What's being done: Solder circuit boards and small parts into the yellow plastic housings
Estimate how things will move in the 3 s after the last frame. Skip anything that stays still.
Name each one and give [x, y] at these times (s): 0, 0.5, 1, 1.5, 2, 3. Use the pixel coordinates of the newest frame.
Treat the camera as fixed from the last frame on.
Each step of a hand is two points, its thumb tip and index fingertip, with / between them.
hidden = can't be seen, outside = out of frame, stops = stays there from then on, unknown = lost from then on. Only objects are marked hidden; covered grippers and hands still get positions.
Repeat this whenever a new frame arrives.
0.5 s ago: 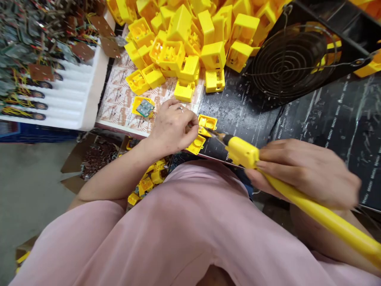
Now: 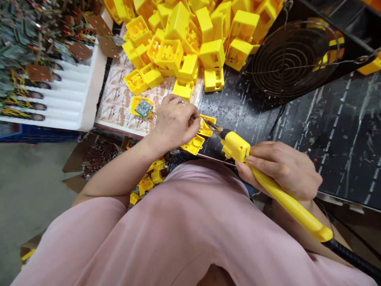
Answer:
yellow soldering gun: [262, 176] [272, 177] [257, 176] [259, 177] [278, 177] [273, 180]
left hand: [195, 116]/[195, 119] [196, 116]/[195, 120] [195, 117]/[194, 119] [195, 116]/[195, 119] [196, 117]/[194, 120] [191, 127]/[190, 128]
right hand: [236, 160]/[245, 166] [244, 161]/[249, 166] [231, 159]/[241, 168] [233, 159]/[243, 168] [245, 155]/[253, 159] [243, 169]/[246, 164]

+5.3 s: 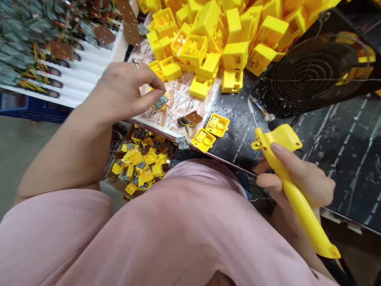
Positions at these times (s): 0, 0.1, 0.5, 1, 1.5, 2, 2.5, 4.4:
yellow soldering gun: hidden [286, 170] [217, 121] [284, 140] [314, 159] [278, 150] [263, 136] [304, 202]
yellow plastic housing: [217, 125] [217, 125] [217, 125] [217, 125] [203, 127] hidden hidden hidden
yellow plastic housing: [203, 141] [203, 141] [203, 138] [232, 148] [206, 152] hidden hidden hidden
yellow plastic housing: [155, 97] [155, 97] [155, 97] [155, 97] [155, 97] [164, 101] [217, 135] [217, 135]
green and brown wired circuit boards: [187, 127] [187, 127] [187, 127] [187, 127] [192, 139] hidden hidden hidden
green wired circuit board: [160, 102] [161, 100] [154, 90] [146, 78] [146, 78] [146, 78] hidden hidden
left hand: [159, 88]/[164, 92] [147, 94]/[159, 95] [167, 101]/[171, 104] [185, 122]/[206, 101] [185, 140]/[192, 143] [166, 111]/[157, 93] [159, 94]/[159, 88] [214, 125]/[212, 124]

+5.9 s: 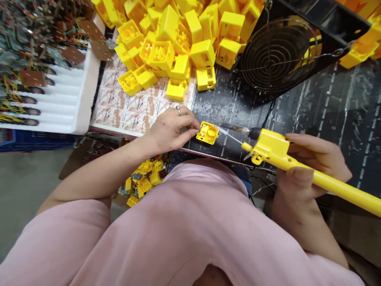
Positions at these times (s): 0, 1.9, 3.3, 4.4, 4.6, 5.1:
yellow soldering gun: [298, 167] [304, 167] [274, 138] [250, 126] [246, 126] [245, 126]
yellow plastic housing: [176, 91] [176, 91] [182, 100] [227, 136] [224, 136] [223, 137]
yellow plastic housing: [145, 77] [145, 77] [145, 77] [150, 94] [174, 123] [193, 132]
yellow plastic housing: [129, 83] [129, 83] [129, 83] [142, 99] [164, 123] [173, 121]
left hand: [196, 127]/[197, 130] [198, 134]/[194, 138] [187, 107]/[186, 95] [156, 101]/[155, 87] [180, 113]/[164, 122] [185, 127]/[186, 103]
right hand: [284, 161]/[296, 132] [273, 158]/[303, 135] [244, 143]/[245, 138] [224, 145]/[231, 128] [221, 143]/[226, 128] [221, 143]/[222, 128]

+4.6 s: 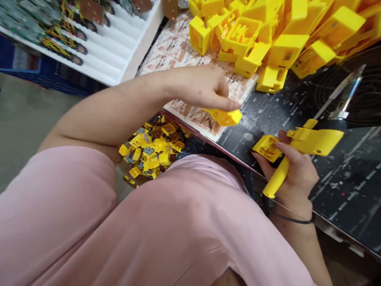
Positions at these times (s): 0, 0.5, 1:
yellow plastic housing: [228, 117] [245, 133] [245, 133]
left hand: [237, 108]/[210, 111] [230, 123]/[239, 99] [222, 126]/[259, 97]

